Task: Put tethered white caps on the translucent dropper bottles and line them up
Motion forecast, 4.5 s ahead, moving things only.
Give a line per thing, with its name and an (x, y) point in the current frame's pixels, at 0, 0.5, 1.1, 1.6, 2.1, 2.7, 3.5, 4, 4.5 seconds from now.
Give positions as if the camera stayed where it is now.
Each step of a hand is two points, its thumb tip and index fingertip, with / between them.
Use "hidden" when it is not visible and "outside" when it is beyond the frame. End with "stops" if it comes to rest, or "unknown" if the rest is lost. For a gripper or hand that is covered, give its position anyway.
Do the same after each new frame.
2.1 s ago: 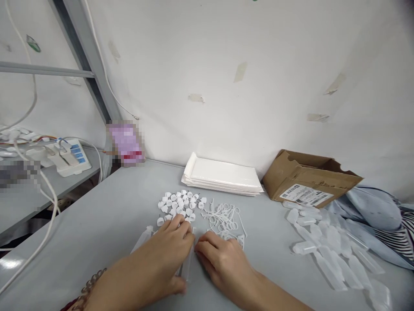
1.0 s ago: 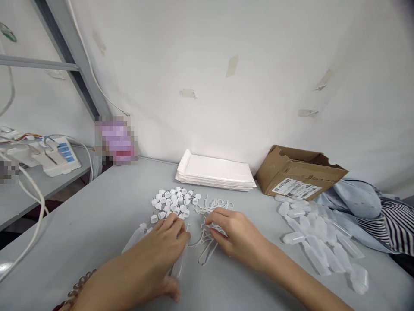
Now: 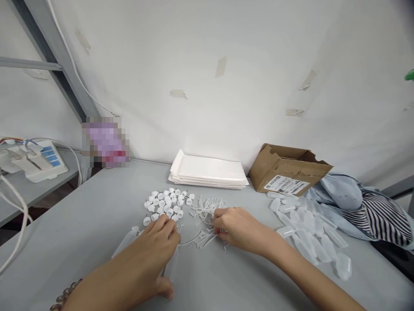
white plastic cap tether: (221, 239) (222, 227) (207, 217) (195, 225) (193, 236) (193, 214) (192, 211) (192, 200) (199, 218)
left hand: (168, 292)/(177, 256) (170, 285)/(176, 256) (194, 232)/(193, 216) (190, 229)/(196, 223) (190, 222)/(197, 222) (192, 222)/(193, 212) (185, 216)/(188, 221) (185, 218)/(186, 225) (195, 229)/(195, 237)
right hand: (224, 231)/(221, 239) (233, 219)/(235, 230) (205, 217)/(207, 227) (207, 225)/(192, 223) (199, 231)/(195, 212) (201, 227)/(198, 213) (203, 225)/(200, 213) (274, 207)/(273, 206) (279, 200)/(274, 199)

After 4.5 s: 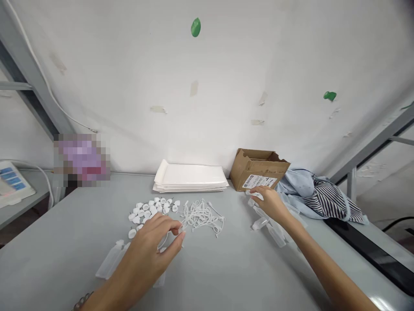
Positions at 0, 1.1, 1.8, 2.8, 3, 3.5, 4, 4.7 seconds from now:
translucent dropper bottle: (252, 201) (232, 213) (206, 261) (209, 254) (215, 262) (214, 263) (214, 256) (212, 251)
white plastic cap tether: (184, 220) (182, 212) (200, 241) (196, 247) (201, 249) (201, 249) (200, 244) (197, 238)
left hand: (180, 231)/(180, 238) (184, 229)/(185, 239) (201, 257)/(197, 270) (201, 261)/(194, 277) (193, 246)/(197, 247) (199, 252)/(210, 260) (192, 242)/(202, 238) (191, 244)/(187, 216)
right hand: (254, 195)/(250, 195) (231, 215)/(232, 212) (210, 266)/(205, 258) (211, 264)/(206, 253) (210, 257)/(208, 253) (212, 255)/(208, 246) (213, 251)/(210, 249) (214, 243)/(211, 244)

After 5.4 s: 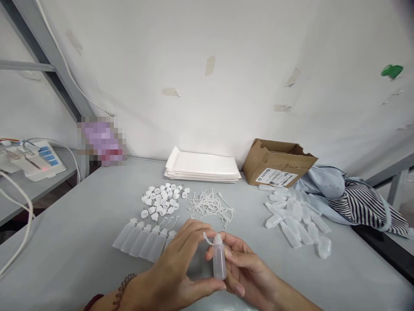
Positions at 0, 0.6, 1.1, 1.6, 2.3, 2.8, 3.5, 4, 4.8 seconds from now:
translucent dropper bottle: (219, 259) (213, 262) (220, 264) (211, 261) (186, 251) (182, 250) stops
white plastic cap tether: (208, 241) (209, 258) (236, 243) (230, 242) (204, 240) (200, 242) (198, 242) (198, 242) (191, 235)
left hand: (221, 281)/(218, 240) (206, 263)/(218, 252) (215, 271)/(223, 247) (202, 271)/(215, 247) (176, 261)/(188, 246) (176, 261)/(185, 246) (174, 258)/(184, 245) (174, 260)/(185, 247) (174, 260)/(181, 248)
right hand: (223, 249)/(212, 245) (208, 265)/(204, 246) (218, 250)/(208, 247) (218, 249)/(209, 240) (217, 241)/(215, 251) (213, 244)/(209, 252) (211, 241)/(206, 248) (213, 241)/(205, 241) (202, 286)/(193, 251)

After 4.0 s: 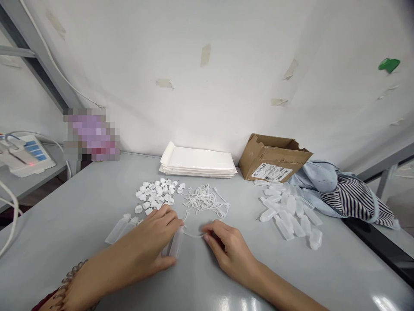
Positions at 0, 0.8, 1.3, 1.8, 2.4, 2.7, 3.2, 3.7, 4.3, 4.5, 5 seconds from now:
white plastic cap tether: (193, 236) (187, 230) (187, 231) (188, 230) (190, 227) (190, 227) (190, 227) (190, 227) hidden hidden hidden
translucent dropper bottle: (268, 215) (268, 215) (268, 215) (268, 215) (268, 215) (268, 215) (270, 215) (256, 212) (250, 213) (249, 214) (236, 222)
left hand: (169, 254)/(180, 241) (169, 254)/(175, 242) (167, 258)/(176, 241) (167, 256)/(176, 242) (172, 273)/(185, 226) (187, 244)/(190, 217) (189, 228)/(190, 219) (196, 207)/(199, 212) (224, 214)/(222, 219) (225, 213)/(222, 220) (223, 202)/(224, 213)
right hand: (208, 235)/(200, 235) (197, 278)/(188, 245) (196, 279)/(186, 246) (195, 281)/(184, 248) (218, 239)/(207, 230) (274, 192)/(269, 191) (276, 217)/(263, 215) (251, 211)/(244, 206) (244, 214)/(238, 207) (243, 215)/(238, 207) (234, 228)/(231, 213)

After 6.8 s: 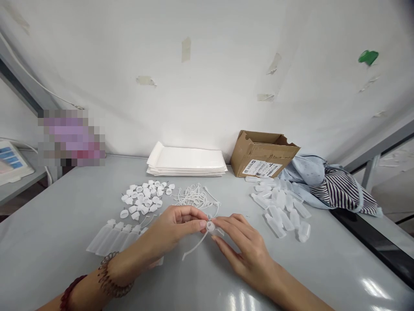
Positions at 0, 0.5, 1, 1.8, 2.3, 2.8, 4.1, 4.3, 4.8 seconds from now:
translucent dropper bottle: (213, 230) (214, 238) (217, 237) (211, 236) (216, 242) (216, 243) (195, 240) (184, 246) (171, 250)
white plastic cap tether: (195, 245) (209, 235) (220, 217) (230, 229) (234, 229) (233, 227) (213, 225) (202, 231) (192, 235)
left hand: (208, 222)/(208, 223) (209, 224)/(211, 224) (215, 254)/(219, 220) (204, 235)/(214, 219) (212, 242)/(219, 224) (210, 247)/(223, 224) (188, 247)/(204, 227) (175, 252)/(192, 234) (161, 256)/(175, 245)
right hand: (219, 236)/(208, 222) (213, 239)/(205, 230) (221, 234)/(211, 226) (212, 230)/(211, 220) (216, 228)/(210, 228) (215, 229)/(208, 230) (216, 222)/(217, 234) (211, 227)/(215, 237) (201, 233)/(204, 242)

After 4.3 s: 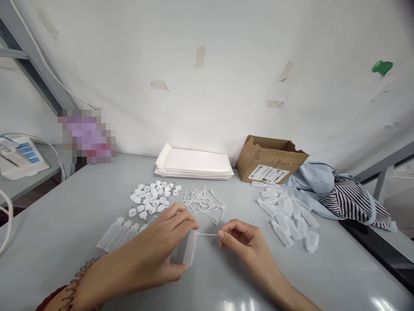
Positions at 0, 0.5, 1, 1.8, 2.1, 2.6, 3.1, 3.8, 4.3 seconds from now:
translucent dropper bottle: (191, 248) (177, 251) stops
white plastic cap tether: (208, 234) (197, 237) (195, 237) stops
left hand: (181, 254)/(199, 236) (167, 257)/(181, 246) (162, 258)/(177, 246) (164, 259)/(178, 245) (163, 262)/(177, 247) (164, 261)/(176, 246) (180, 260)/(184, 229) (164, 203)/(171, 201) (164, 205)/(165, 211)
right hand: (218, 231)/(221, 241) (207, 236)/(209, 245) (206, 237)/(207, 246) (207, 235)/(200, 237) (210, 232)/(201, 228) (222, 219)/(215, 220) (232, 210)/(226, 209) (258, 196)/(255, 198) (269, 192)/(266, 194)

